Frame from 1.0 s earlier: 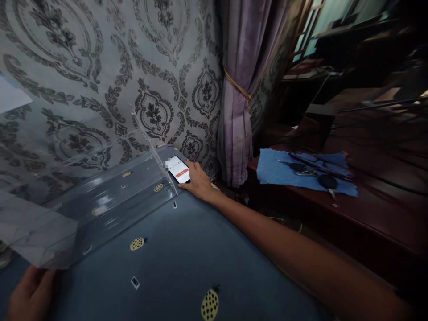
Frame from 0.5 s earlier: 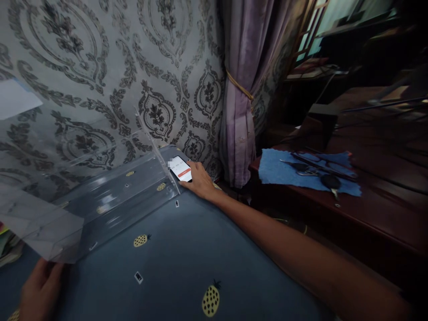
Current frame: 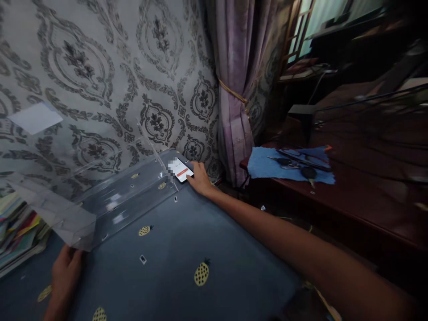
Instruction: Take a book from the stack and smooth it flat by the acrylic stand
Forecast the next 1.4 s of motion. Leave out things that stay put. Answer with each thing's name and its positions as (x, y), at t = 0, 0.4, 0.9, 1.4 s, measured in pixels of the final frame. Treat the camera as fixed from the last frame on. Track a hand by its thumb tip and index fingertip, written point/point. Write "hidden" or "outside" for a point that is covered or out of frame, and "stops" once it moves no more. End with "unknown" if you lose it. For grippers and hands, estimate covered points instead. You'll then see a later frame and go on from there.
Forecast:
right hand: (188, 176)/(188, 163) (198, 194)/(194, 179) (202, 204)/(196, 189) (206, 206)/(199, 193)

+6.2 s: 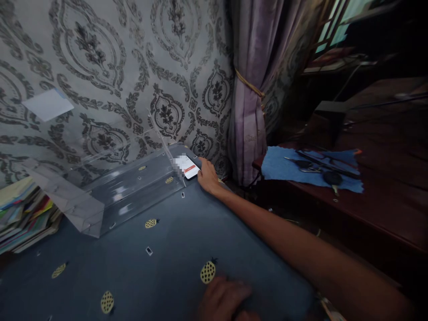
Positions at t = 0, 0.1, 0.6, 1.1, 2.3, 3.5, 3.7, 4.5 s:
left hand: (252, 314)/(253, 298) (252, 318)/(256, 313) outside outside outside outside/(259, 318) outside/(259, 320) outside/(255, 315)
right hand: (201, 171)/(198, 158) (202, 172)/(198, 158) (209, 188)/(204, 173) (209, 188)/(204, 174) (198, 181)/(200, 166) (192, 180)/(198, 167) (194, 180)/(198, 166) (199, 177)/(200, 163)

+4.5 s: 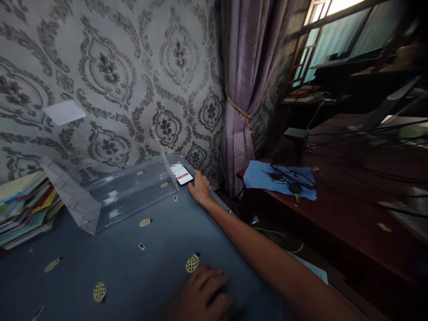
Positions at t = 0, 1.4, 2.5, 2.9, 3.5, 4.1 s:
cream and green paperback book: (18, 187) (18, 187) outside outside outside outside
left hand: (225, 307)/(229, 297) (142, 244)/(153, 243) (34, 186)/(19, 183) (13, 199)/outside outside outside
right hand: (191, 183)/(193, 171) (160, 212)/(151, 210) (113, 247)/(113, 249) (112, 247)/(112, 249) (113, 249)/(110, 252) (110, 248)/(106, 252)

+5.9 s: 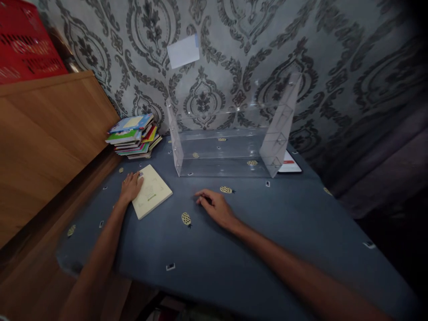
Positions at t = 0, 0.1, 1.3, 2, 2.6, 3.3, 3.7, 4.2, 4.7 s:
cream and green paperback book: (148, 191) (153, 195) (226, 223) (227, 222) (228, 220) (227, 221) (226, 222) (211, 221) (213, 219)
left hand: (141, 178)/(138, 173) (146, 182)/(144, 175) (222, 199)/(220, 185) (198, 187)/(204, 187) (206, 197)/(211, 194) (207, 196)/(208, 196) (209, 198)/(209, 194) (207, 190)/(213, 185) (235, 201)/(243, 195)
right hand: (201, 199)/(194, 197) (202, 198)/(195, 196) (244, 194)/(237, 187) (240, 197)/(231, 192) (220, 198)/(204, 186) (220, 195)/(211, 182) (238, 192)/(230, 181) (246, 184)/(239, 177) (247, 183)/(237, 178)

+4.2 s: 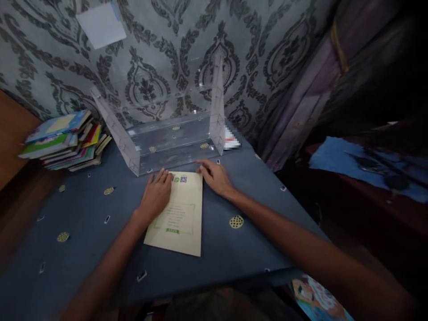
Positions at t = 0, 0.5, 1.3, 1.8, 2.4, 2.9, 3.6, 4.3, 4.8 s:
cream and green paperback book: (177, 211) (178, 209) (179, 209) (180, 203) (180, 199) (180, 200) stops
left hand: (167, 183)/(173, 176) (194, 185)/(200, 177) (193, 264)/(207, 217) (206, 243)/(208, 209) (207, 235)/(208, 210) (204, 234)/(208, 224) (160, 252)/(167, 238) (161, 235)/(164, 227) (166, 197)/(163, 189)
right hand: (200, 167)/(194, 162) (201, 166)/(193, 164) (201, 167)/(193, 165) (199, 168)/(193, 167) (197, 175)/(192, 174) (211, 215)/(200, 214) (213, 233)/(202, 228) (210, 243)/(198, 239) (198, 204)/(192, 200)

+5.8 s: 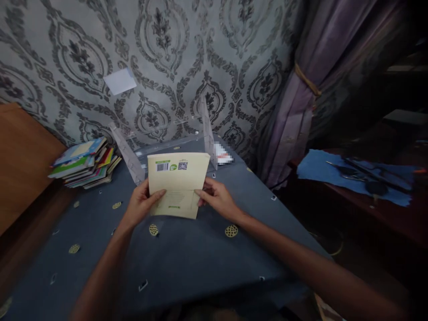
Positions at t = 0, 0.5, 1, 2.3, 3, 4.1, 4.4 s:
cream and green paperback book: (176, 185) (180, 209) (180, 211) (180, 208) (179, 206) (180, 209) (180, 210)
left hand: (165, 190)/(164, 181) (159, 220)/(173, 206) (162, 195)/(165, 190) (181, 200)/(191, 194) (190, 232)/(206, 230) (170, 228)/(172, 218) (168, 201)/(167, 194)
right hand: (195, 191)/(188, 185) (200, 202)/(189, 202) (182, 199)/(173, 197) (191, 185)/(187, 179) stops

